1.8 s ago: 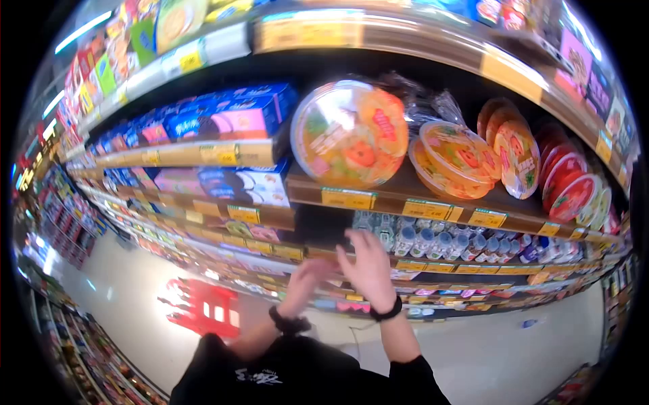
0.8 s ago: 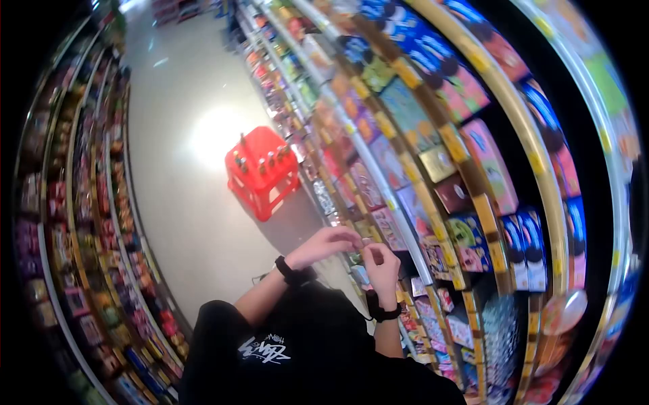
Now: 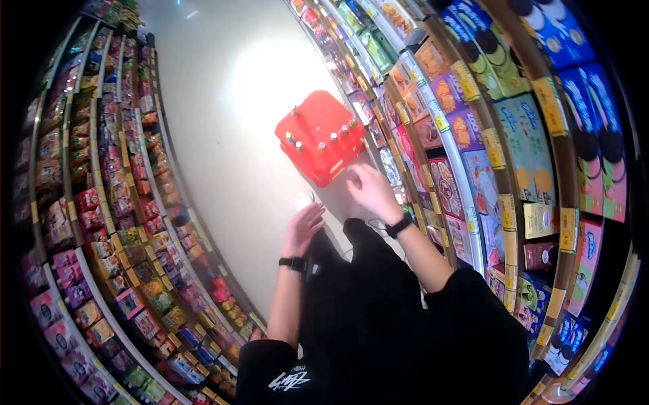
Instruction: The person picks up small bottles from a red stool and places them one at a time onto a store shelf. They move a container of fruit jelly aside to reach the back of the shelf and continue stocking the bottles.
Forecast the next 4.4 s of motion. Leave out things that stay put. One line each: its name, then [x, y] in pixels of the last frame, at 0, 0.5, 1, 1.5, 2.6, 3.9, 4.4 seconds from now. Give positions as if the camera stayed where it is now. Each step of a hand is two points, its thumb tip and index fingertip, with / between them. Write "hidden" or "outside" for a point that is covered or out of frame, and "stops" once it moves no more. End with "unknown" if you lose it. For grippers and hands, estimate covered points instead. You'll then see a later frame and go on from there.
small orange bottle with silver cap: [321, 147] [321, 147] [320, 165] [381, 222] [499, 363] hidden hidden
left hand: [304, 209]/[315, 201] [288, 182]/[300, 181] [306, 180]/[312, 175] [361, 207]/[372, 206] [484, 365]/[491, 360] [540, 319]/[541, 317] [544, 310]/[543, 314]
right hand: [350, 179]/[350, 171] [315, 148]/[317, 135] [324, 163]/[324, 156] [400, 255]/[399, 250] [507, 385]/[514, 385] [551, 319]/[557, 310] [551, 313]/[558, 306]

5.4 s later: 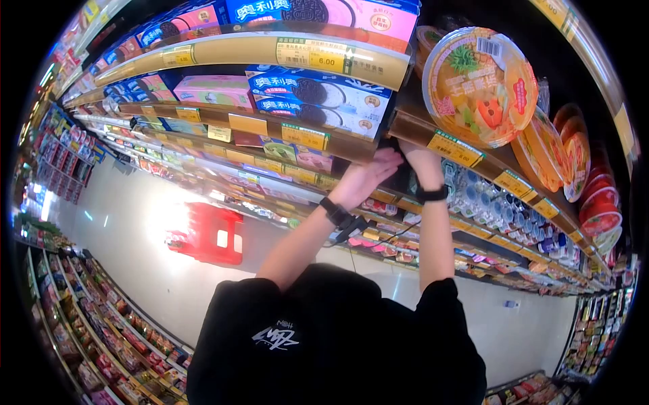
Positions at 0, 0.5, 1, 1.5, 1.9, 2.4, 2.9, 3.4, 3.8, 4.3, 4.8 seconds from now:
small orange bottle with silver cap: hidden hidden hidden [179, 223] [179, 223] [177, 229] [153, 232] [146, 234] [173, 237] [293, 277] [397, 204]
left hand: [378, 153]/[390, 147] [319, 231]/[323, 241] [232, 264]/[239, 267] [203, 292]/[209, 290] [202, 262]/[207, 263] [192, 241]/[195, 241] [155, 241]/[160, 237] [146, 237]/[151, 233] [169, 236]/[178, 227] [283, 272]/[297, 264] [369, 220]/[384, 207]
right hand: [396, 131]/[404, 125] [366, 209]/[375, 223] [232, 232]/[240, 235] [178, 235]/[178, 230] [169, 223]/[165, 217] [179, 227]/[177, 225] [152, 229]/[149, 227] [146, 234]/[142, 235] [171, 238]/[170, 228] [301, 282]/[306, 275] [415, 194]/[425, 184]

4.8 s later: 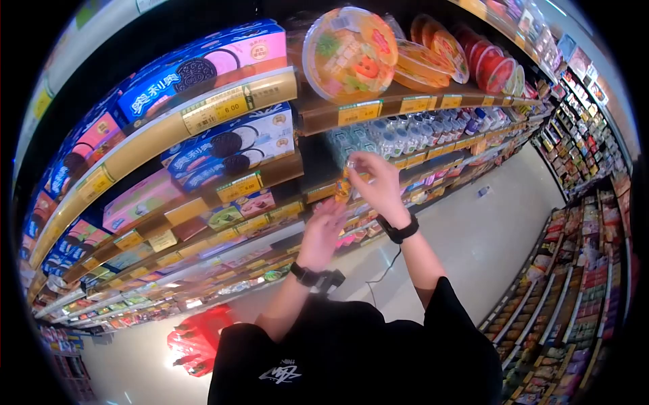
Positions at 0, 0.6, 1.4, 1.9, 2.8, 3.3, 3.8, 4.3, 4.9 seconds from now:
small orange bottle with silver cap: [345, 184] [317, 145] hidden hidden hidden hidden hidden hidden hidden
small orange bottle with silver cap: [185, 336] [185, 336] [185, 336] [185, 336] [185, 336] [185, 336] [185, 336] [185, 336] [183, 352]
left hand: [334, 213]/[335, 196] [320, 162]/[318, 151] [302, 149]/[299, 144] [303, 150]/[299, 145] [322, 227]/[327, 223] [243, 276]/[244, 269] [196, 353]/[196, 348] [207, 354]/[206, 350] [194, 359]/[196, 356]
right hand: [353, 166]/[355, 153] [330, 129]/[328, 116] [324, 121]/[323, 109] [328, 119]/[329, 107] [365, 216]/[364, 209] [316, 263]/[314, 261] [217, 317]/[215, 314] [176, 343]/[167, 344] [173, 352]/[171, 352]

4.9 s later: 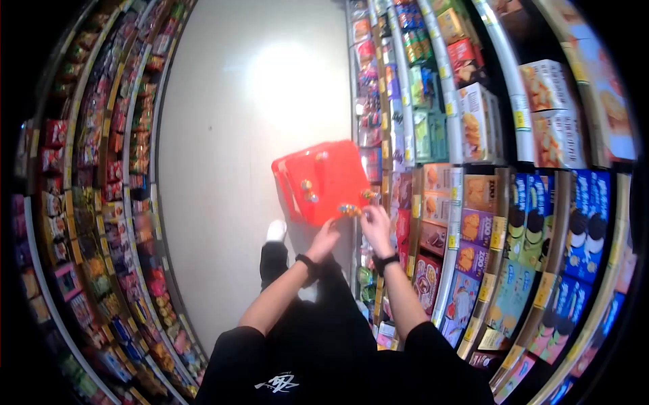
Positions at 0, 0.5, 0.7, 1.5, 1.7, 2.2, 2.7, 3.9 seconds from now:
small orange bottle with silver cap: [351, 211] [404, 294] [421, 343] outside outside outside outside hidden
left hand: [339, 229]/[335, 219] [377, 283]/[389, 270] [399, 330]/[404, 320] outside outside outside outside/[458, 404] [453, 404]/[461, 399]
right hand: [363, 213]/[364, 207] [421, 322]/[431, 316] [436, 369]/[452, 368] outside outside outside outside outside

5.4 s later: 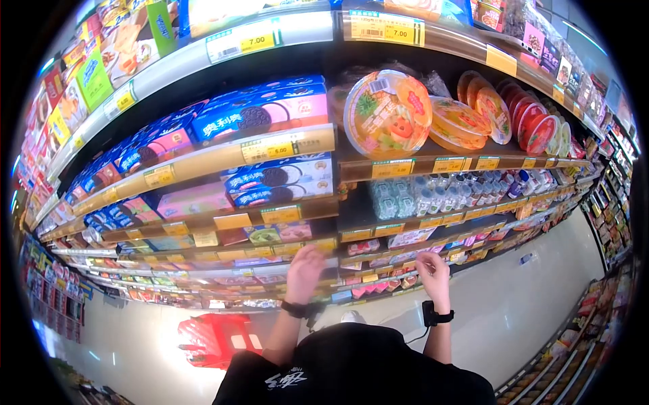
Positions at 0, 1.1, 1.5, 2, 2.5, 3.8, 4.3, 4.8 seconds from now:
left hand: [306, 256]/[312, 244] [238, 374]/[239, 364] [234, 367]/[236, 358] [220, 328]/[222, 320] [243, 342]/[246, 335] outside unknown
right hand: [417, 261]/[421, 253] [332, 338]/[333, 331] [323, 330]/[324, 324] [290, 302]/[293, 293] [329, 332]/[331, 323] outside outside [226, 403]/[225, 394]

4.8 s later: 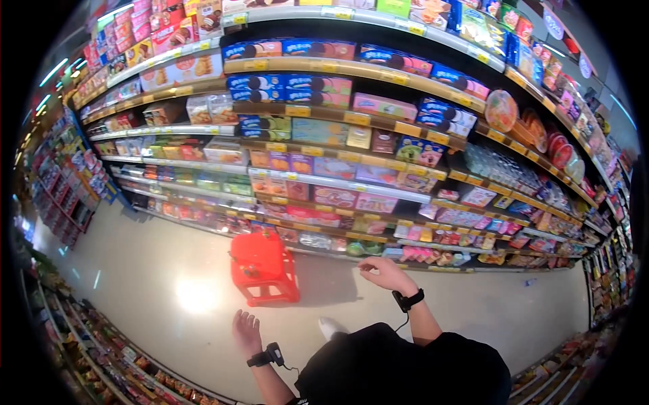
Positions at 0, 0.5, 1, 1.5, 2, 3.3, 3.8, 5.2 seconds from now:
small orange bottle with silver cap: hidden [253, 270] [253, 270] [253, 270] [253, 271] [433, 263] [466, 213] [465, 152]
left hand: [237, 314]/[240, 307] [230, 292]/[233, 286] [229, 266]/[233, 263] [229, 286]/[233, 286] [238, 290]/[242, 290] [416, 266]/[418, 262] [451, 224]/[451, 214] [457, 152]/[457, 152]
right hand: [364, 272]/[362, 264] [351, 239]/[349, 232] [336, 246]/[335, 242] [252, 265]/[249, 256] [258, 269]/[257, 268] [444, 257]/[451, 251] [474, 207]/[477, 199] [472, 144]/[471, 143]

